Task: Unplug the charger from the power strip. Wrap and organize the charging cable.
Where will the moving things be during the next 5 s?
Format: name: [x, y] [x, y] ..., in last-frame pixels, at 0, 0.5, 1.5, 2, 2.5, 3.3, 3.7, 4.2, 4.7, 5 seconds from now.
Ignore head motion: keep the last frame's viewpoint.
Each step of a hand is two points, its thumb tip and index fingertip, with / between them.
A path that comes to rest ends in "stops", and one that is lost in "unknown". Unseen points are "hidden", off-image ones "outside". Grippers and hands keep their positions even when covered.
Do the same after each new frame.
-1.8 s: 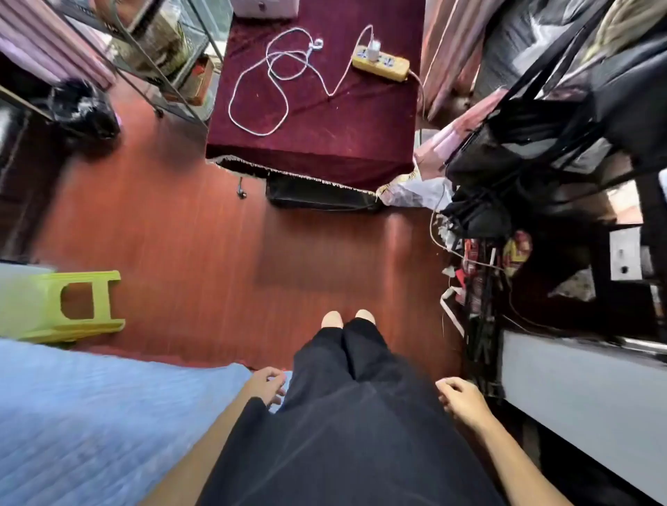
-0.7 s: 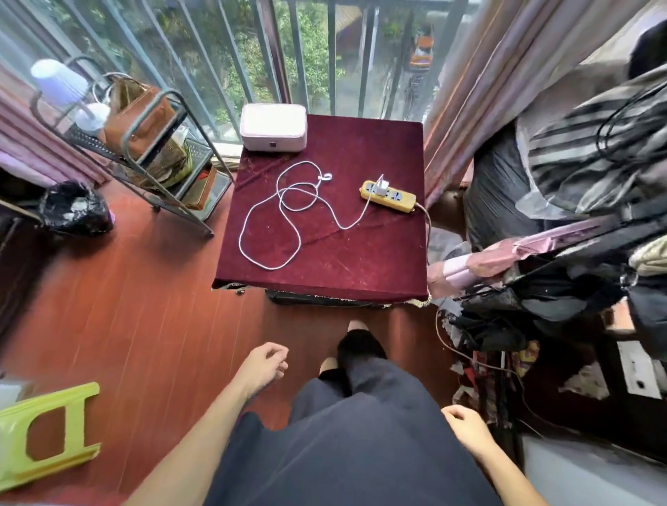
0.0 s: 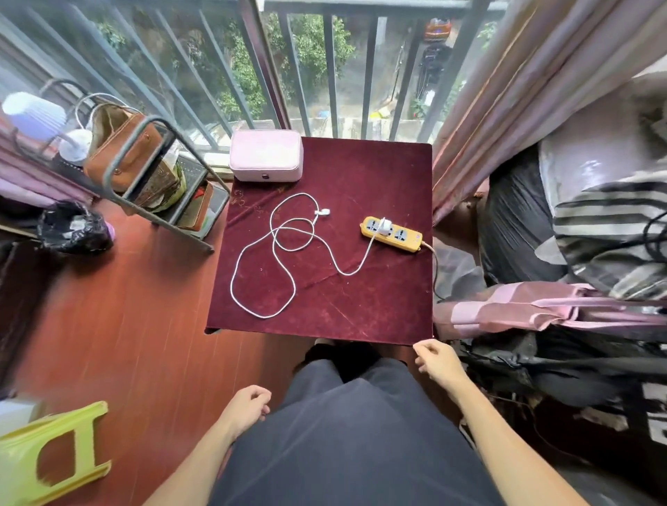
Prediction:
white charger block: [385, 226] [385, 226] [377, 226] [375, 230] [373, 228] [369, 218] [357, 249] [353, 285] [342, 301] [333, 297]
white charging cable: [286, 246] [286, 246] [286, 246] [286, 246] [286, 246] [285, 249] [287, 242] [288, 262] stops
left hand: [264, 402]/[270, 407] [315, 287]/[321, 291] [373, 234]/[371, 215] [374, 232]/[370, 216] [374, 232]/[371, 216] [361, 226]/[358, 216] [343, 244]/[358, 258] [340, 287]/[348, 289] [335, 295]/[347, 298] [327, 291]/[342, 293]
right hand: [417, 353]/[413, 360] [404, 266]/[398, 272] [381, 232]/[383, 220] [372, 240]/[386, 222] [371, 237]/[389, 223] [371, 230]/[383, 230] [350, 269]/[347, 238] [356, 302]/[374, 292] [353, 311]/[369, 316] [346, 308]/[357, 314]

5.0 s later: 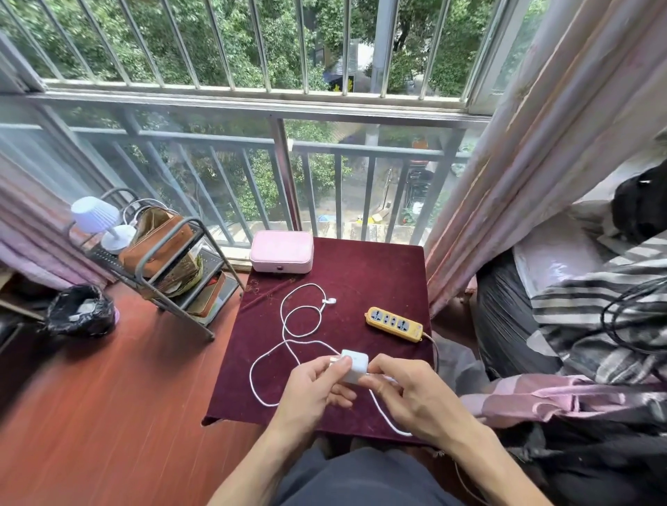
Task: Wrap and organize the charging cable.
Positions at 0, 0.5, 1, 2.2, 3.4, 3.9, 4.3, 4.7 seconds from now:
white charger block: [354, 364] [278, 339] [256, 328] [248, 338] stops
white charging cable: [304, 342] [301, 325] [297, 332] [308, 338] [342, 307] [353, 336] [350, 369] [365, 306]
left hand: [347, 362]/[358, 366] [282, 344]/[276, 344] [263, 331]/[249, 330] [382, 353]/[395, 357] [374, 336]/[388, 356] [365, 296]/[397, 285] [363, 296]/[397, 286] [362, 277]/[385, 244]
right hand: [363, 378]/[373, 384] [349, 374]/[348, 377] [329, 367]/[330, 381] [374, 356]/[357, 323] [343, 275]/[335, 231] [321, 297]/[300, 313] [322, 296]/[312, 298] [331, 319]/[322, 343]

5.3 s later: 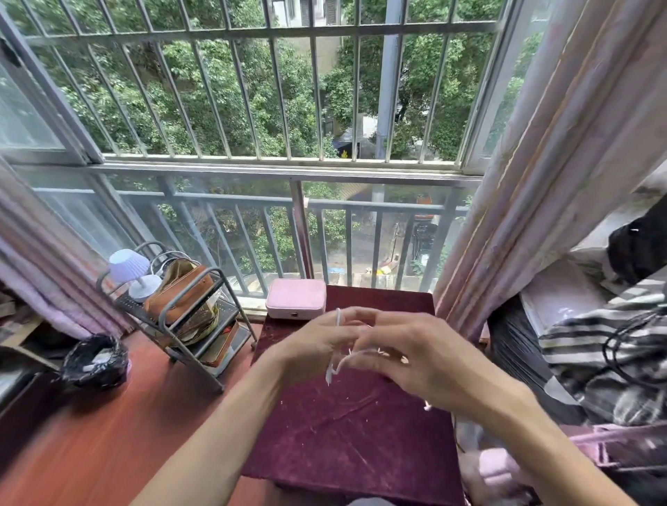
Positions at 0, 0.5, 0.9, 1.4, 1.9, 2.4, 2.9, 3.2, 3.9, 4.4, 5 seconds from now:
white charging cable: [339, 360] [368, 350] [407, 377] [358, 334] [353, 368] [366, 371] [372, 388] [356, 373] [355, 381] [371, 384] [370, 358]
left hand: [376, 335]/[391, 323] [358, 297]/[415, 343] [367, 292]/[410, 339] [385, 294]/[398, 306] [361, 306]/[379, 318] [383, 327]/[409, 375] [375, 325]/[397, 364] [376, 304]/[404, 295] [369, 328]/[374, 312] [372, 304]/[426, 351] [393, 312]/[410, 290]
right hand: [352, 361]/[350, 360] [370, 309]/[368, 311] [381, 301]/[369, 303] [366, 352]/[358, 375] [362, 393]/[373, 399] [375, 306]/[373, 305] [382, 290]/[375, 279] [360, 325]/[352, 344] [364, 368]/[368, 364] [375, 306]/[373, 303] [370, 339]/[362, 351]

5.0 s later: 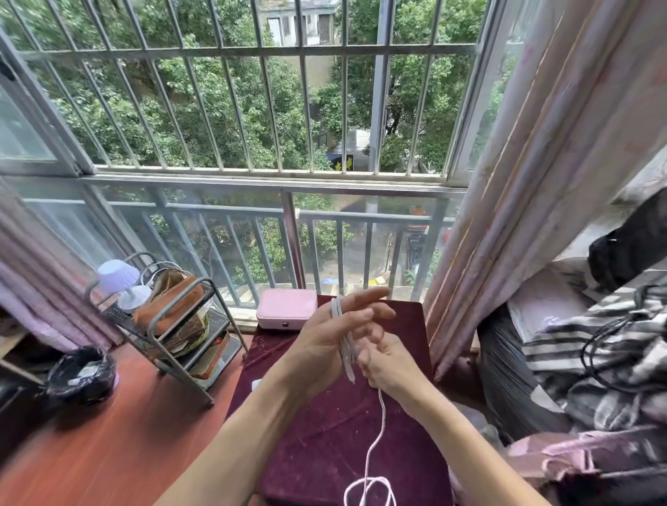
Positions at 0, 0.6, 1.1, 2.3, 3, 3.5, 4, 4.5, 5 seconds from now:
white charging cable: [352, 365] [356, 374] [360, 398] [328, 383] [362, 396] [362, 405] [369, 371] [331, 352] [349, 354]
left hand: [373, 319]/[390, 298] [345, 336]/[356, 309] [344, 298]/[401, 332] [340, 332]/[345, 323] [354, 337]/[348, 373] [361, 331]/[329, 365] [348, 301]/[330, 336] [343, 321]/[359, 324] [355, 308]/[378, 371]
right hand: [354, 347]/[345, 358] [342, 378]/[356, 398] [351, 315]/[348, 321] [331, 393]/[330, 411] [352, 326]/[349, 339] [354, 338]/[341, 359] [355, 326]/[345, 351] [349, 382]/[367, 391] [356, 328]/[343, 324]

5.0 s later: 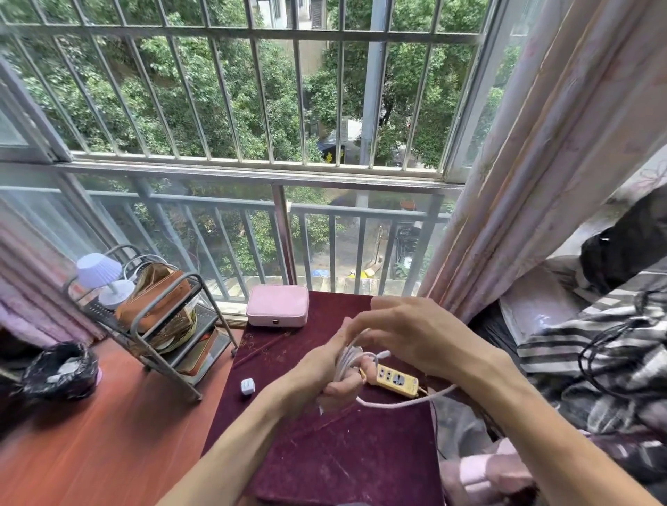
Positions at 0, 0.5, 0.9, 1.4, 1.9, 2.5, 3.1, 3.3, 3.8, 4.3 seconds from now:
white charging cable: [347, 365] [363, 383] [365, 341] [321, 340] [338, 338] [350, 352] [323, 334] [327, 336] [355, 359] [344, 325]
left hand: [353, 315]/[377, 384] [395, 372]/[418, 375] [356, 311]/[375, 328] [331, 313]/[318, 290] [367, 331]/[381, 361] [352, 312]/[350, 362] [329, 296]/[344, 303] [344, 317]/[355, 319] [350, 315]/[364, 374] [321, 284]/[332, 316]
right hand: [355, 337]/[341, 333] [351, 317]/[354, 305] [339, 370]/[329, 367] [348, 384]/[347, 388] [345, 367]/[350, 363] [367, 314]/[361, 318] [340, 373]/[343, 385] [334, 386]/[353, 392] [353, 321]/[355, 321] [346, 339]/[350, 368]

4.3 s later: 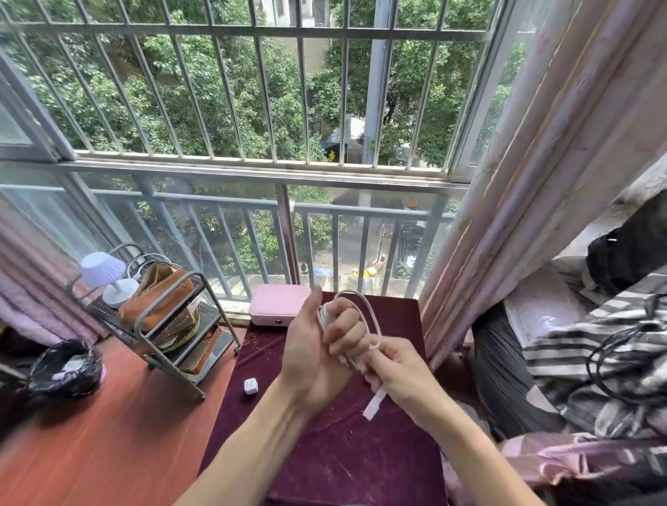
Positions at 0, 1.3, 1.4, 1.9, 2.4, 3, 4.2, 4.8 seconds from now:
white charging cable: [349, 329] [356, 337] [353, 333] [381, 356] [398, 352] [391, 365] [369, 344] [378, 357]
left hand: [326, 287]/[337, 319] [342, 303]/[383, 300] [341, 304]/[381, 299] [356, 303]/[369, 303] [377, 309]/[400, 330] [395, 321]/[373, 359] [344, 296]/[376, 324] [359, 316]/[380, 357]
right hand: [351, 342]/[355, 371] [360, 348]/[349, 314] [361, 345]/[351, 310] [393, 339]/[379, 305] [384, 347]/[382, 303] [376, 346]/[388, 329] [372, 343]/[368, 299] [372, 310]/[370, 300]

